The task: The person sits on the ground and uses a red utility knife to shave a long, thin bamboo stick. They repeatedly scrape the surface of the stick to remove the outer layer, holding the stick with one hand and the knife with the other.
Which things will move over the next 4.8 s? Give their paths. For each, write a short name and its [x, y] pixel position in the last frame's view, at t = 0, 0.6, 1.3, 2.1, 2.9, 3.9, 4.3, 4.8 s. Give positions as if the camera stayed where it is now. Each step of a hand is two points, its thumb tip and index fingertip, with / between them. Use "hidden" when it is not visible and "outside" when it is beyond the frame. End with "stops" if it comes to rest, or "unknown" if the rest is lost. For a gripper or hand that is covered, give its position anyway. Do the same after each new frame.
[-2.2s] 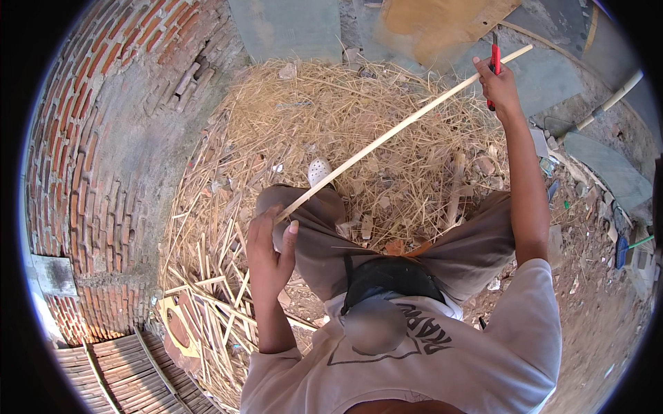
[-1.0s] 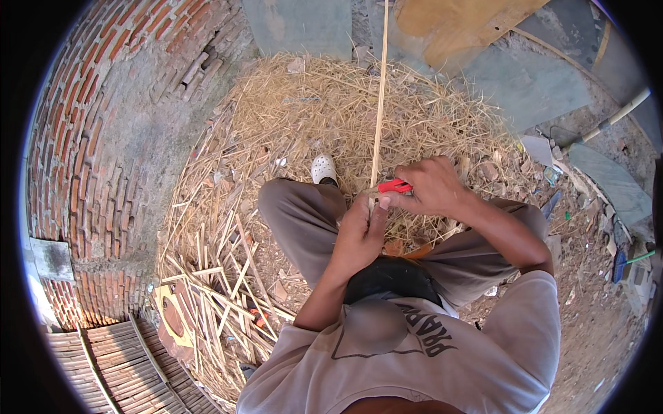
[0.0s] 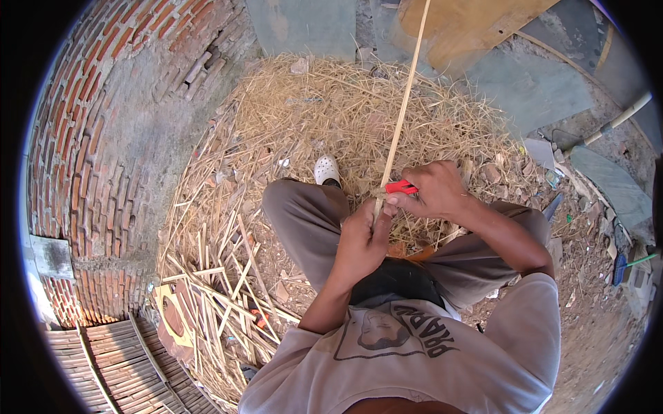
long thin bamboo stick: [404, 108] [413, 115] [407, 119] [400, 114] [406, 119] [385, 115] [389, 112] [392, 114]
red utility knife: [400, 187] [428, 135] [420, 151] [419, 147] [412, 165] [401, 183] [403, 176] [415, 150]
left hand: [387, 210]/[388, 211] [393, 215]/[395, 223] [400, 213]/[400, 228] [392, 220]/[382, 229] [393, 241]/[382, 247] [365, 212]/[377, 239] [365, 200]/[377, 229] [368, 206]/[381, 237]
right hand: [389, 202]/[413, 188] [413, 141]/[437, 147] [398, 165]/[417, 162] [399, 166]/[430, 158] [399, 176]/[429, 166] [387, 198]/[417, 184] [389, 192]/[417, 175] [395, 170]/[422, 161]

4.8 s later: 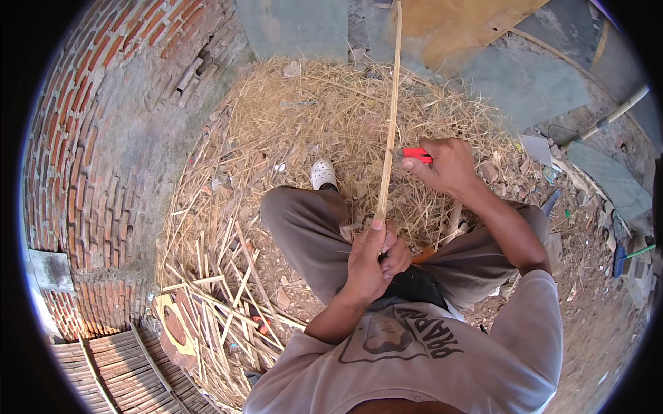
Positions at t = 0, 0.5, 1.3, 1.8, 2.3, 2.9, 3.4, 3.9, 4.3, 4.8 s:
long thin bamboo stick: [393, 119] [396, 114] [398, 111] [396, 112] [413, 119] [426, 128] [423, 130] [419, 120] [427, 134] [448, 185]
red utility knife: [415, 154] [406, 198] [405, 183] [413, 158] [426, 139] [446, 124] [436, 143] [433, 126] [446, 111] [520, 89]
left hand: [371, 215]/[384, 246] [378, 219]/[386, 246] [377, 221]/[380, 250] [380, 225]/[380, 252] [385, 250]/[382, 274] [387, 271]/[375, 287] [381, 278]/[367, 293] [384, 259]/[368, 262] [380, 283]/[367, 285] [339, 324]/[330, 323]
right hand: [396, 175]/[423, 165] [389, 216]/[414, 194] [393, 200]/[420, 183] [398, 176]/[428, 166] [411, 148]/[434, 152] [427, 135]/[446, 143] [422, 142]/[445, 146] [418, 132]/[444, 132] [430, 112]/[451, 119] [504, 66]/[507, 95]

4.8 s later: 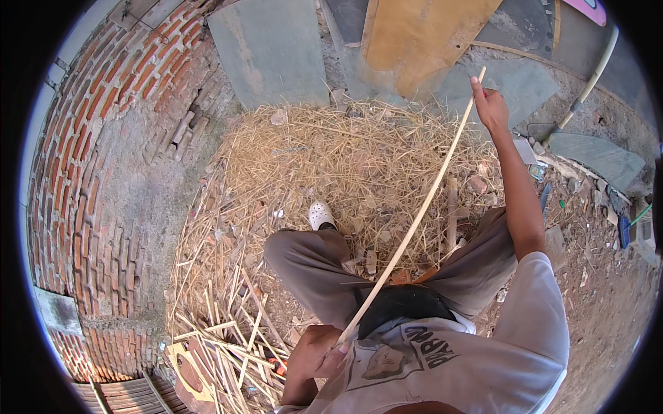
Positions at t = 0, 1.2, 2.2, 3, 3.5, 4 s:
long thin bamboo stick: [428, 202] [378, 145] [379, 154] [373, 152] [374, 151] [385, 163]
red utility knife: [484, 98] [388, 219] [389, 209] [387, 207] [388, 203] [395, 189]
left hand: [349, 343]/[341, 345] [374, 251]/[363, 255] [372, 258]/[360, 260] [367, 255]/[356, 256] [366, 256]/[355, 259] [372, 267]/[358, 270]
right hand: [464, 81]/[473, 107] [377, 236]/[402, 216] [379, 208]/[407, 200] [377, 226]/[403, 208] [377, 220]/[406, 204] [385, 197]/[414, 189]

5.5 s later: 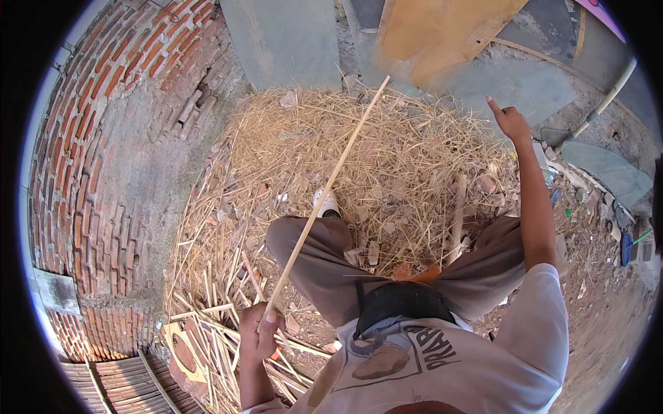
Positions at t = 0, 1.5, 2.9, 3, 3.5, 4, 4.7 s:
long thin bamboo stick: [325, 193] [398, 126] [427, 167] [411, 160] [400, 148] [395, 160] [405, 164]
red utility knife: hidden [407, 192] [446, 122] [427, 150] [398, 214] [407, 179] [415, 178]
left hand: [273, 312]/[280, 324] [395, 219]/[403, 208] [380, 294]/[380, 302] [370, 296]/[370, 304] [371, 265]/[376, 282] [370, 286]/[377, 294] [366, 308]/[367, 316]
right hand: [489, 98]/[502, 118] [392, 213]/[422, 194] [421, 134]/[448, 142] [412, 159]/[441, 159] [387, 222]/[418, 201] [393, 190]/[421, 180] [404, 181]/[430, 174]

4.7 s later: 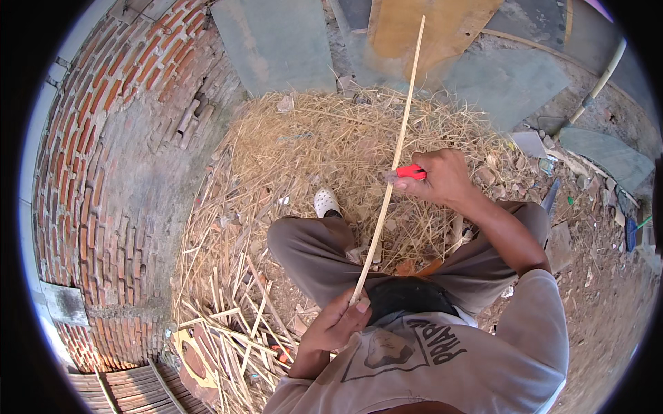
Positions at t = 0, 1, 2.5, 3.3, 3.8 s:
long thin bamboo stick: [397, 158] [398, 173] [382, 139] [395, 140] [372, 131]
red utility knife: [409, 172] [418, 152] [393, 204] [409, 162] [397, 202]
left hand: [364, 303]/[366, 311] [357, 318]/[354, 324] [369, 227]/[371, 244] [393, 231]/[401, 233] [373, 217]/[384, 229]
right hand: [397, 175]/[425, 167] [403, 157]/[430, 156] [381, 223]/[411, 202] [385, 177]/[397, 184] [384, 217]/[413, 197]

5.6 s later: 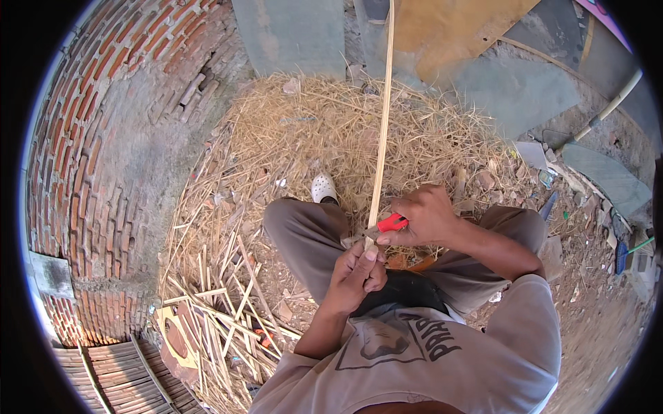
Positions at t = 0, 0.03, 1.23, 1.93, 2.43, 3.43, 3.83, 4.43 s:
long thin bamboo stick: [384, 124] [386, 126] [399, 133] [435, 184] [372, 135] [392, 153] [425, 173] [418, 141]
red utility knife: [391, 224] [394, 219] [411, 170] [478, 111] [397, 192] [412, 166] [452, 126] [426, 151]
left hand: [369, 248]/[380, 259] [369, 248]/[380, 259] [384, 256]/[390, 263] [373, 328]/[377, 330] [382, 250]/[385, 255] [386, 283]/[385, 284] [381, 326]/[380, 322] [390, 281]/[385, 275]
right hand: [378, 242]/[407, 216] [381, 233]/[410, 209] [396, 181]/[425, 170] [452, 103]/[463, 126] [383, 206]/[411, 192] [395, 178]/[425, 171] [428, 127]/[447, 143] [398, 165]/[407, 173]

